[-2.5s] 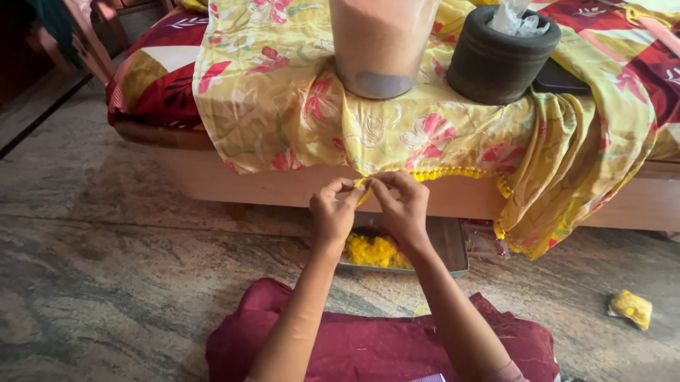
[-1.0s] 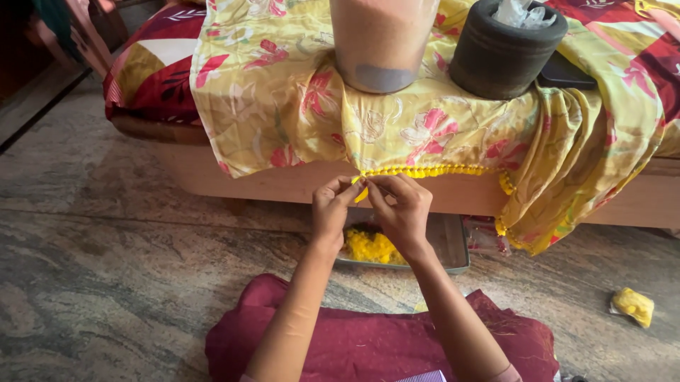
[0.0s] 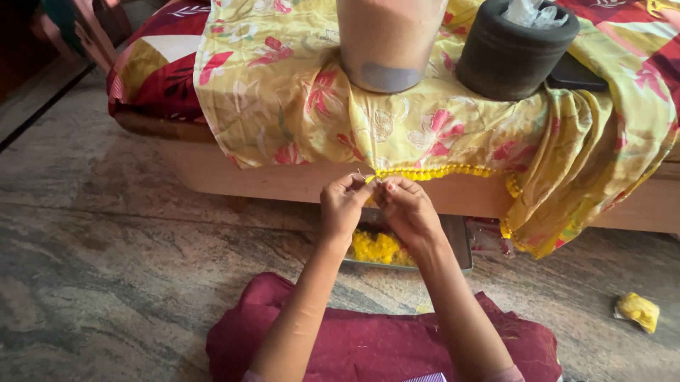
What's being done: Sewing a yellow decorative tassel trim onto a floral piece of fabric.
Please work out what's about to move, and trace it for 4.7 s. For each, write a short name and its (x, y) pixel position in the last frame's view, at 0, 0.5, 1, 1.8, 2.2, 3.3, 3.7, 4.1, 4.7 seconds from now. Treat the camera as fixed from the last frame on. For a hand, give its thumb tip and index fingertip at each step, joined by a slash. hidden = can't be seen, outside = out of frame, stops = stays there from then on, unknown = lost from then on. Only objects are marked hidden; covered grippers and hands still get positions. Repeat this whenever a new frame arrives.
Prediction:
needle with thin metallic thread: (380, 183) (395, 184) (389, 182) (396, 179) (381, 171) (378, 173) (382, 170) (374, 174) (409, 184)
left hand: (374, 182)/(375, 181) (372, 184)/(371, 186) (375, 182)/(375, 181) (377, 177)/(377, 172) (371, 177)/(375, 170) (371, 175)/(375, 171) (373, 176)/(377, 172) (368, 177)/(364, 168) (361, 178)/(352, 161)
right hand: (392, 187)/(388, 185) (408, 193)/(404, 187) (394, 186)/(392, 179) (402, 186)/(400, 181) (385, 179)/(385, 172) (382, 174)/(386, 171) (385, 172)/(389, 169) (377, 177)/(377, 172) (414, 190)/(413, 189)

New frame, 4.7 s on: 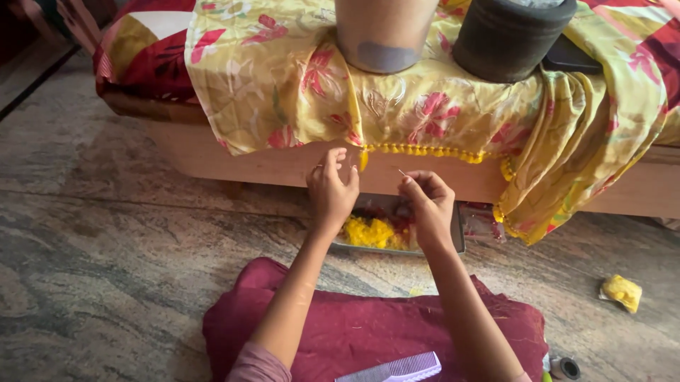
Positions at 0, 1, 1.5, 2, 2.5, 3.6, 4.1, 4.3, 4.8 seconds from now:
yellow thread tassel: (363, 159) (364, 172) (370, 177) (370, 175) (376, 177) (377, 170) stops
needle with thin metallic thread: (403, 174) (370, 194) (371, 195) (359, 173) (374, 163) (381, 186) (382, 159) stops
left hand: (354, 168)/(344, 150) (360, 162)/(358, 157) (367, 161)/(364, 158) (367, 161)/(365, 156) (371, 161)/(373, 159) (373, 157)/(368, 154) stops
right hand: (407, 180)/(406, 179) (421, 217)/(417, 209) (377, 162)/(374, 158) (376, 164)/(377, 150) (380, 163)/(381, 161) (403, 155)/(399, 150) (393, 162)/(392, 160) stops

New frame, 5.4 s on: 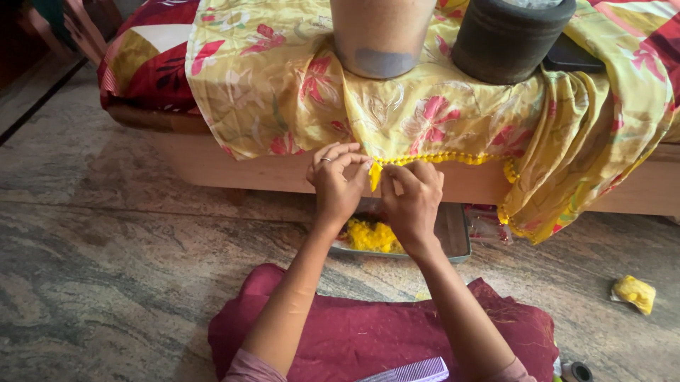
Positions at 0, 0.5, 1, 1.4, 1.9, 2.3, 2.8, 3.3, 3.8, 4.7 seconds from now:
yellow thread tassel: (375, 176) (377, 177) (377, 177) (368, 175) (367, 185) (361, 180) (357, 176) (358, 176) (361, 149) hidden
needle with thin metallic thread: (379, 167) (377, 177) (376, 167) (369, 188) (372, 219) (376, 183) (372, 183) (377, 194) (417, 309) (401, 337)
left hand: (370, 165)/(367, 161) (367, 169)/(365, 168) (367, 170)/(366, 170) (349, 142)/(371, 145) (358, 167)/(380, 177) (369, 192)/(375, 191) (358, 191)/(368, 191) (352, 190)/(362, 194) (379, 266)/(386, 267) (393, 335)/(399, 335)
right hand: (385, 175)/(387, 172) (386, 171)/(388, 168) (383, 172)/(386, 168) (378, 190)/(376, 184) (369, 251)/(368, 245) (439, 326)/(431, 324) (405, 218)/(404, 211) (384, 206)/(380, 210) (423, 309)/(417, 305) (412, 338)/(410, 319)

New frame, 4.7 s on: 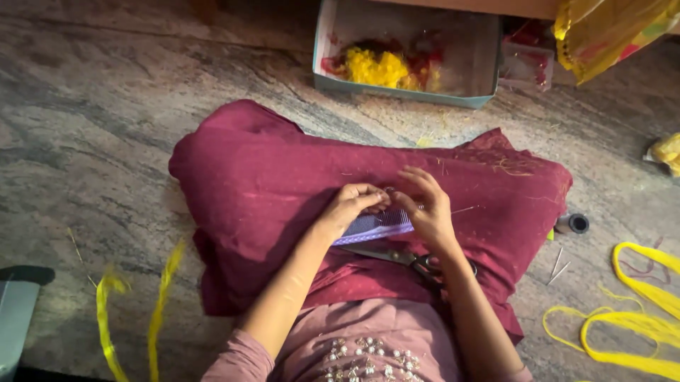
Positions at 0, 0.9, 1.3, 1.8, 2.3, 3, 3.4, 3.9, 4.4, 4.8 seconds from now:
needle with thin metallic thread: (388, 195) (397, 197) (366, 190) (377, 186) (377, 189) (406, 195) (417, 186) (409, 182) (457, 195) (420, 178)
left hand: (379, 194)/(387, 196) (372, 204)/(377, 209) (350, 186)/(356, 190) (352, 182)/(359, 185) (351, 184)/(359, 186) (369, 194)/(375, 199) (380, 204)/(387, 207) (371, 196)/(378, 198) (355, 186)/(362, 187) (340, 167)/(347, 166)
right hand: (398, 195)/(399, 176) (416, 194)/(411, 195) (414, 218)/(410, 213) (404, 196)/(401, 192) (401, 199)/(398, 197) (477, 180)/(468, 180) (489, 177)/(472, 166) (464, 184)/(456, 180) (494, 181)/(494, 150) (476, 191)/(483, 163)

